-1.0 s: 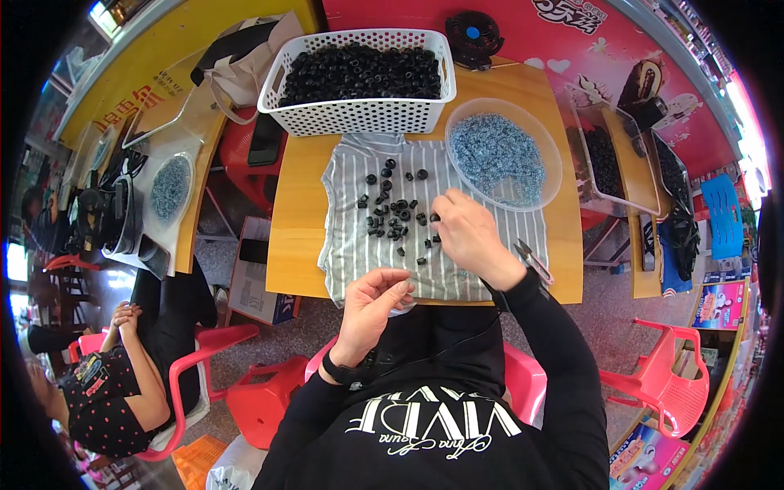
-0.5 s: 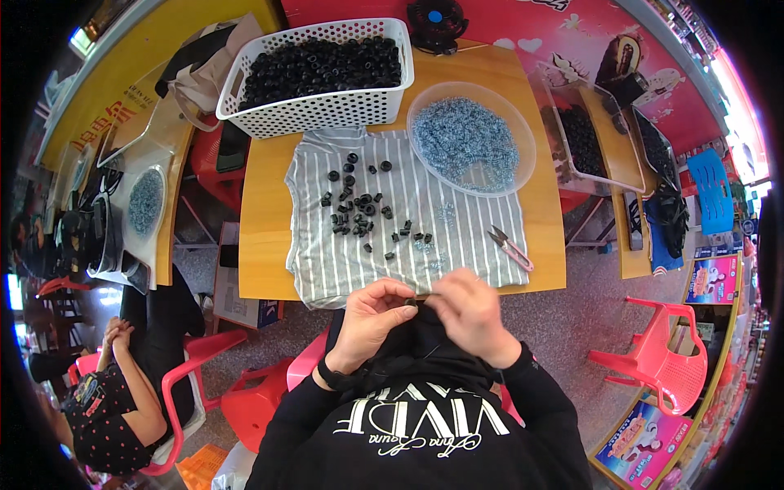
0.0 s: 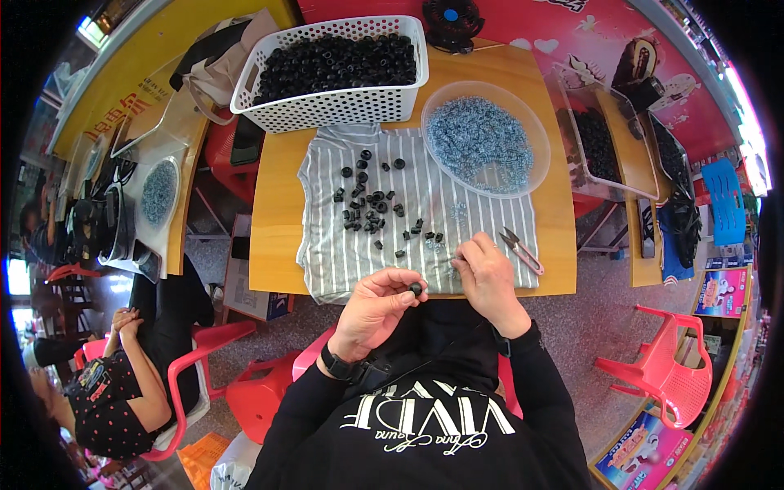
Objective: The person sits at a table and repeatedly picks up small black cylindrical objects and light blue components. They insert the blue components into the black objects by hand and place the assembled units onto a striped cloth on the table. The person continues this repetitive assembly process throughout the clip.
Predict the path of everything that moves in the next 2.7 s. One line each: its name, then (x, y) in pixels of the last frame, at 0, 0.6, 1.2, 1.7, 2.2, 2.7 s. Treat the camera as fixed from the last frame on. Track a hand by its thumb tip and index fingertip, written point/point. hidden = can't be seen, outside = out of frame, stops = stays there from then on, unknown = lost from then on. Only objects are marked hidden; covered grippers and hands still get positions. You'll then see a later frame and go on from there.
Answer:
black cylindrical cap: (416, 289) (418, 316) (380, 281) (400, 290) (410, 297) (412, 299)
small black cylindrical plug: (399, 254) (399, 254) (402, 274) (405, 293) (416, 300) (416, 302)
tiny light blue component: (456, 256) (421, 269) (382, 282) hidden hidden hidden
left hand: (409, 297)/(415, 276) (410, 321)/(417, 305) (374, 289)/(381, 272) (391, 293)/(400, 278) (401, 301)/(408, 285) (405, 304)/(413, 290)
right hand: (460, 263)/(463, 258) (419, 323)/(434, 316) (404, 265)/(405, 260) (415, 296)/(411, 292) (420, 306)/(421, 303) (419, 309)/(423, 304)

